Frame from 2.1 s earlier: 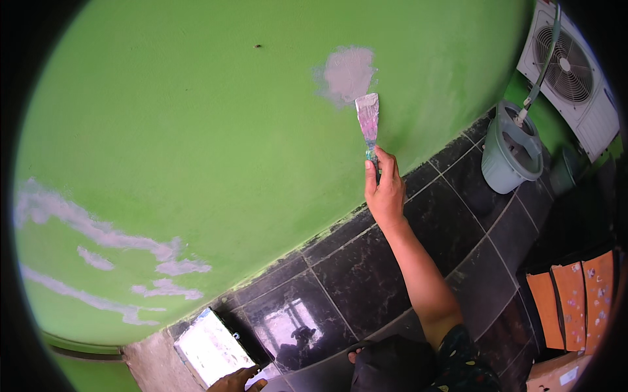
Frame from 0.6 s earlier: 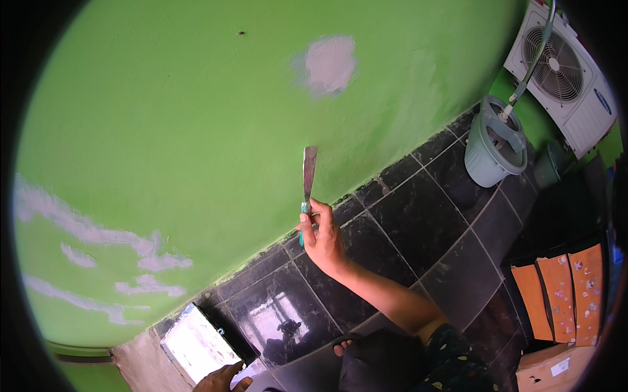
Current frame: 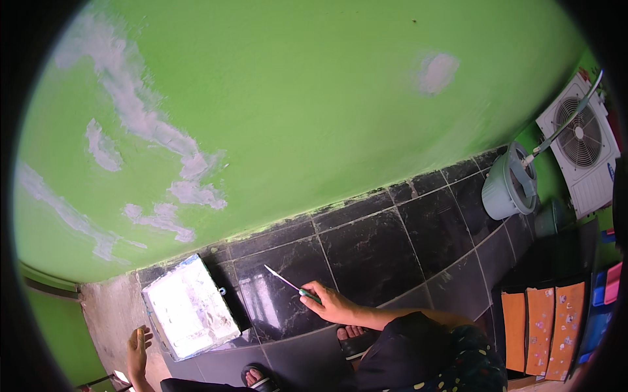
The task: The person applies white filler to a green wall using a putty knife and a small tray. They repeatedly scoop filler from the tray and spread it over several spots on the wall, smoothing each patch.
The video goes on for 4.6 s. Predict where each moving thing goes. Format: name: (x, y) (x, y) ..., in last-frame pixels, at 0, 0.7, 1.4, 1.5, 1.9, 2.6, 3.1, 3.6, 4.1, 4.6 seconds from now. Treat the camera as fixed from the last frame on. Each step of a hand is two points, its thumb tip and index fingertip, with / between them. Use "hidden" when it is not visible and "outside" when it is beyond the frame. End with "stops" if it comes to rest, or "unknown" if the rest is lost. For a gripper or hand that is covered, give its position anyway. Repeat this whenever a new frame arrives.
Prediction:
putty knife with teal handle: (293, 286) (302, 275) (220, 280) (227, 276) (246, 277) (220, 309) (238, 328) (293, 362) (297, 361) (320, 365)
white paint tray with filler: (190, 308) (190, 308) (191, 310) (192, 310) (200, 310) (190, 313) (210, 314) (245, 311) (254, 307) (253, 309)
left hand: (139, 330)/(145, 330) (141, 315)/(154, 318) (144, 304)/(163, 310) (144, 304)/(166, 310) (148, 299)/(175, 301) (152, 286)/(174, 299) (166, 278)/(176, 285) (192, 274)/(200, 281) (196, 277)/(203, 284) (197, 286)/(206, 293)
right hand: (303, 299)/(304, 288) (311, 290)/(326, 281) (225, 292)/(231, 279) (227, 291)/(236, 280) (246, 291)/(257, 281) (219, 326)/(235, 323) (247, 347)/(249, 333) (302, 377)/(307, 365) (305, 381)/(310, 374) (332, 375)/(328, 374)

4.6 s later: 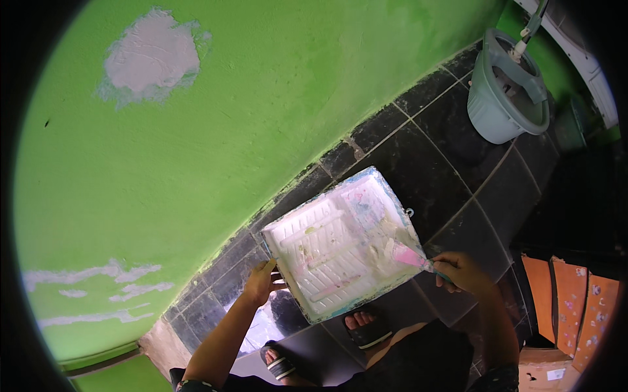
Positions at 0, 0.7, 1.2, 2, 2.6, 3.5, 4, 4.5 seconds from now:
putty knife with teal handle: (422, 263) (352, 165) (309, 140) (313, 136) (293, 163) (297, 168) (320, 133) (322, 122)
left hand: (273, 256)/(281, 261) (244, 296)/(250, 294) (268, 313)/(265, 303) (264, 306)/(263, 298) stops
right hand: (437, 265)/(430, 268) (364, 174)/(351, 174) (296, 156)/(311, 141) (292, 150)/(311, 139) (279, 174)/(293, 162) (276, 178)/(292, 171) (297, 139)/(314, 137) (302, 126)/(320, 126)

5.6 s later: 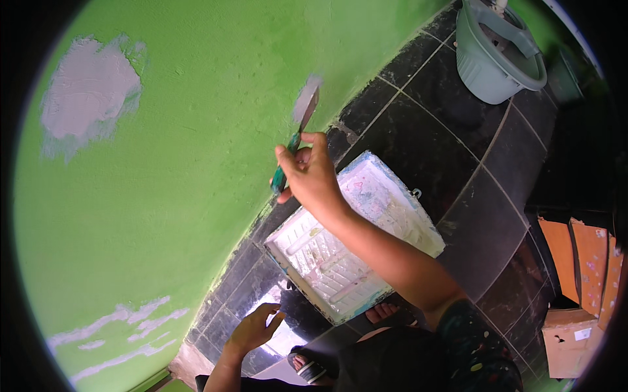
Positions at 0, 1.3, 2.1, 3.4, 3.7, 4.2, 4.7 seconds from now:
putty knife with teal handle: (297, 136) (293, 176) (268, 210) (435, 248) (398, 212) (298, 162) (285, 157)
left hand: (282, 317)/(278, 307) (281, 321)/(277, 311) (282, 319)/(275, 308) (287, 327)/(279, 314) (284, 327)/(277, 314) (277, 327)/(271, 315) (275, 329)/(269, 318)
right hand: (275, 151)/(294, 140) (272, 191)/(287, 179) (263, 229)/(272, 212) (456, 249)/(445, 252) (419, 218)/(404, 218) (290, 175)/(297, 167) (270, 168)/(285, 162)

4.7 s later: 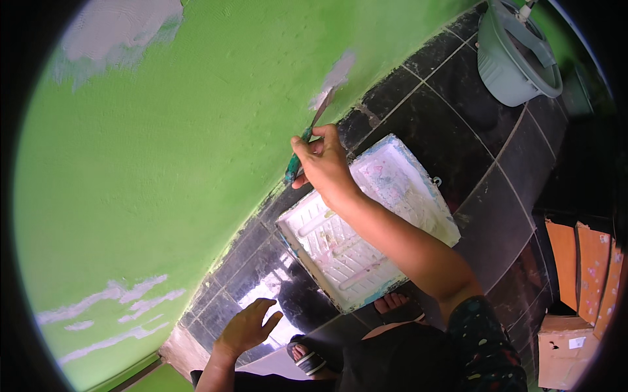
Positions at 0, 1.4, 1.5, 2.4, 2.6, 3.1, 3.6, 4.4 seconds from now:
putty knife with teal handle: (309, 131) (325, 128) (307, 136) (318, 125) (322, 134) (327, 132) (326, 146) (271, 144)
right hand: (293, 140)/(308, 137) (311, 136)/(322, 133) (291, 147)/(306, 142) (301, 137)/(315, 132) (308, 140)/(322, 135) (313, 141)/(327, 135) (314, 157)/(325, 152) (254, 177)/(271, 156)

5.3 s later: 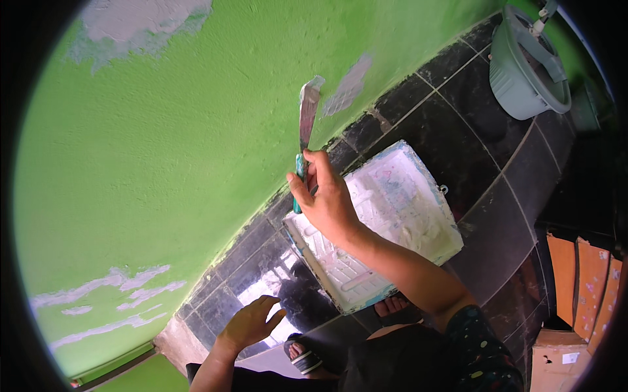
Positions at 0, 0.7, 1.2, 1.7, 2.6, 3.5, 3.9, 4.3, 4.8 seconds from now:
putty knife with teal handle: (303, 149) (321, 149) (320, 149) (316, 135) (300, 149) (324, 156) (325, 156) (304, 183) (341, 143)
right hand: (289, 180)/(305, 158) (306, 179)/(319, 158) (305, 179)/(318, 159) (301, 166)/(317, 145) (279, 178)/(299, 156) (315, 184)/(326, 161) (316, 183)/(327, 161) (303, 208)/(311, 185) (327, 154)/(338, 149)

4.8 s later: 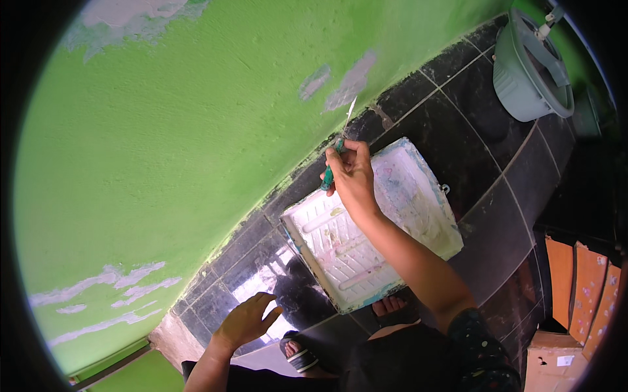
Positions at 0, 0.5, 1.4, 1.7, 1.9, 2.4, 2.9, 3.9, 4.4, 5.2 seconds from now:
putty knife with teal handle: (341, 139) (339, 146) (340, 146) (356, 141) (351, 133) (328, 137) (378, 119) (392, 93) (396, 88) (382, 93)
left hand: (280, 311)/(274, 299) (280, 312)/(274, 299) (280, 312)/(273, 299) (281, 312)/(274, 299) (281, 312)/(275, 299) (280, 312)/(273, 301) (279, 312)/(272, 300) (274, 302)/(267, 292) (230, 302)/(226, 293) (241, 301)/(236, 293)
right hand: (328, 150)/(339, 146) (321, 156)/(333, 151) (334, 152)/(339, 150) (347, 142)/(352, 143) (344, 138)/(348, 138) (317, 153)/(327, 147) (374, 120)/(377, 121) (388, 86)/(393, 89) (388, 89)/(389, 92) (375, 97)/(378, 100)

